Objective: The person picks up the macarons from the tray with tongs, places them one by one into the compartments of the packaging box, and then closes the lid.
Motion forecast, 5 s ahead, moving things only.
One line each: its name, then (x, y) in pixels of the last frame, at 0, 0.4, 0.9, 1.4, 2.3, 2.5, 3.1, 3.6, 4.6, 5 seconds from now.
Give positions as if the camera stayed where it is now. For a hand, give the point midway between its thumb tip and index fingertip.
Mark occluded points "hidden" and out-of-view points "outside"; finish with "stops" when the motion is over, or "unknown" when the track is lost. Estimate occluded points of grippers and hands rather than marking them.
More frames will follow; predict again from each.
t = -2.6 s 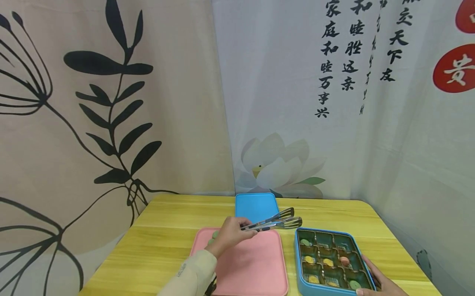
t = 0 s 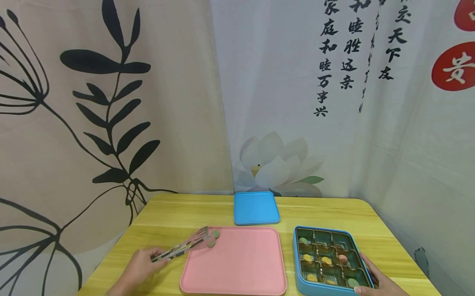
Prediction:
metal tongs: (176, 251) (176, 252) (177, 253) (177, 252) (195, 241) (207, 236) (232, 227) (258, 225) (290, 232) (287, 230)
green macaron: (211, 243) (211, 243) (211, 243) (208, 239) (223, 228) (236, 224) (260, 217) (285, 217) (322, 243) (322, 243)
left hand: (163, 259) (163, 261) (163, 263) (162, 262) (181, 249) (194, 243) (219, 233) (243, 232) (275, 238) (271, 236)

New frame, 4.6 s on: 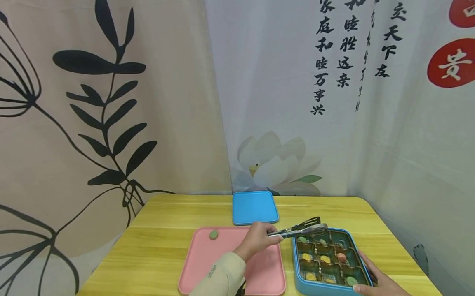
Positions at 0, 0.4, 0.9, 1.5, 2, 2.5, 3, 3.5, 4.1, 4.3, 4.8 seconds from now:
metal tongs: (289, 232) (285, 229) (270, 225) (246, 219) (224, 220) (199, 225) (185, 233) (181, 240) (183, 244) stops
left hand: (273, 238) (269, 235) (256, 230) (234, 225) (213, 225) (188, 230) (174, 239) (168, 246) (169, 251) stops

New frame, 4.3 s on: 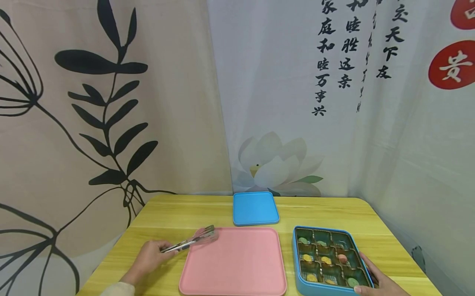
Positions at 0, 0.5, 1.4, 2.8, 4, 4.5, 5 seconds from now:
metal tongs: (183, 244) (185, 244) (200, 235) (239, 228) (287, 232) (309, 232) (308, 231)
green macaron: (214, 235) (212, 234) (224, 223) (267, 219) (316, 225) (337, 228) (338, 244)
left hand: (170, 252) (170, 252) (185, 242) (225, 233) (271, 237) (291, 238) (291, 237)

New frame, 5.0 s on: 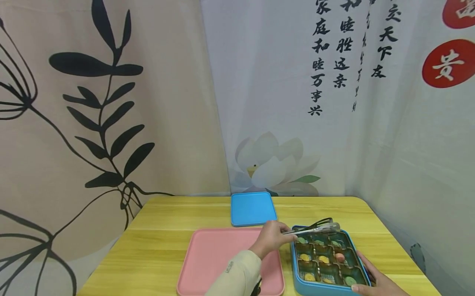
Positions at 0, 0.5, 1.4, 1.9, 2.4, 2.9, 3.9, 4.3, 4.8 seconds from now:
metal tongs: (305, 230) (294, 222) (251, 210) (226, 210) (200, 212) (175, 221) (162, 237) (159, 239) (159, 242)
left hand: (288, 237) (277, 230) (239, 217) (214, 216) (187, 219) (163, 227) (147, 245) stops

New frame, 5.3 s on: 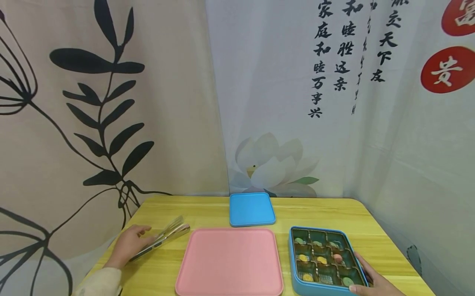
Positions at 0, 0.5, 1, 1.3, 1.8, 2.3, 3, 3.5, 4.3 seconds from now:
left hand: (149, 232) (170, 214) (203, 203) (215, 204) (222, 205) (223, 209) (225, 211) stops

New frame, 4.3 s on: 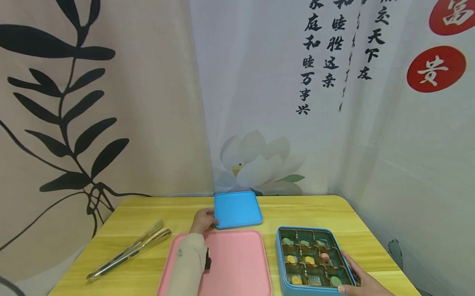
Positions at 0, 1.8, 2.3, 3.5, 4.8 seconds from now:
blue box lid: (237, 210) (240, 209) (239, 206) (247, 197) (262, 200)
left hand: (209, 216) (211, 209) (209, 207) (214, 200) (228, 201)
right hand: (335, 262) (335, 261) (336, 260) (299, 206) (281, 205)

